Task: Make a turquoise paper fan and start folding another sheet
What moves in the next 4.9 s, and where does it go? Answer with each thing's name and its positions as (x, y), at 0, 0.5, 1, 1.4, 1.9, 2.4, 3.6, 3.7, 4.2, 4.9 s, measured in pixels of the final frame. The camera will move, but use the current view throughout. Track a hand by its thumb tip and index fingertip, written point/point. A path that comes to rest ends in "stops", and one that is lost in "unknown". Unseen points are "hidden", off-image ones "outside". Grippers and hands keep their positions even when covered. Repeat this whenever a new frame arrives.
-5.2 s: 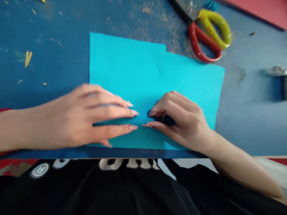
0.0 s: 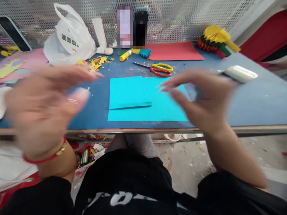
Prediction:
small pleated turquoise paper sheet: (131, 94) (131, 90) (133, 107) (115, 142) (128, 125) hidden (134, 100) (134, 100) (133, 101) (133, 104)
right hand: (150, 102)/(147, 96) (147, 99)/(145, 105) (118, 151)/(114, 145) (127, 126)/(120, 113) (133, 107)/(134, 114) unknown

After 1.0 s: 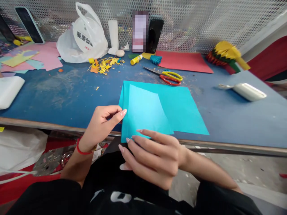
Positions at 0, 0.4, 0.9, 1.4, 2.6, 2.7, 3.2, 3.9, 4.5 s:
small pleated turquoise paper sheet: (144, 112) (124, 147) (137, 130) hidden (143, 105) (143, 105) (142, 106) stops
left hand: (126, 111)/(115, 124) (127, 128)/(114, 134) (133, 119)/(131, 122) unknown
right hand: (126, 157)/(123, 150) (137, 131)/(131, 117) (145, 112)/(144, 120) unknown

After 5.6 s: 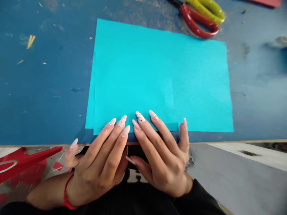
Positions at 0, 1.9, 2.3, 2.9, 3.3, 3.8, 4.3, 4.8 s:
small pleated turquoise paper sheet: (134, 94) hidden (114, 101) (126, 100) (125, 98) (124, 95) (123, 95) (123, 93)

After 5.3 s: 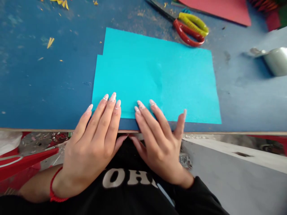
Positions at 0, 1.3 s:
left hand: (126, 133)/(125, 103) (86, 146)/(93, 132)
right hand: (135, 132)/(134, 113) (166, 118)/(157, 117)

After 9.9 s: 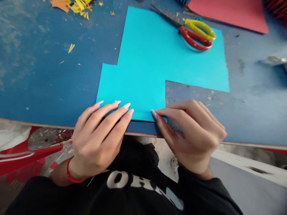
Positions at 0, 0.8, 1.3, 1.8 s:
left hand: (119, 122)/(132, 113) (138, 133)/(133, 106) (134, 137)/(132, 106) (123, 132)/(130, 108)
right hand: (156, 112)/(157, 115) (152, 123)/(147, 115) (131, 137)/(137, 112) (122, 141)/(133, 114)

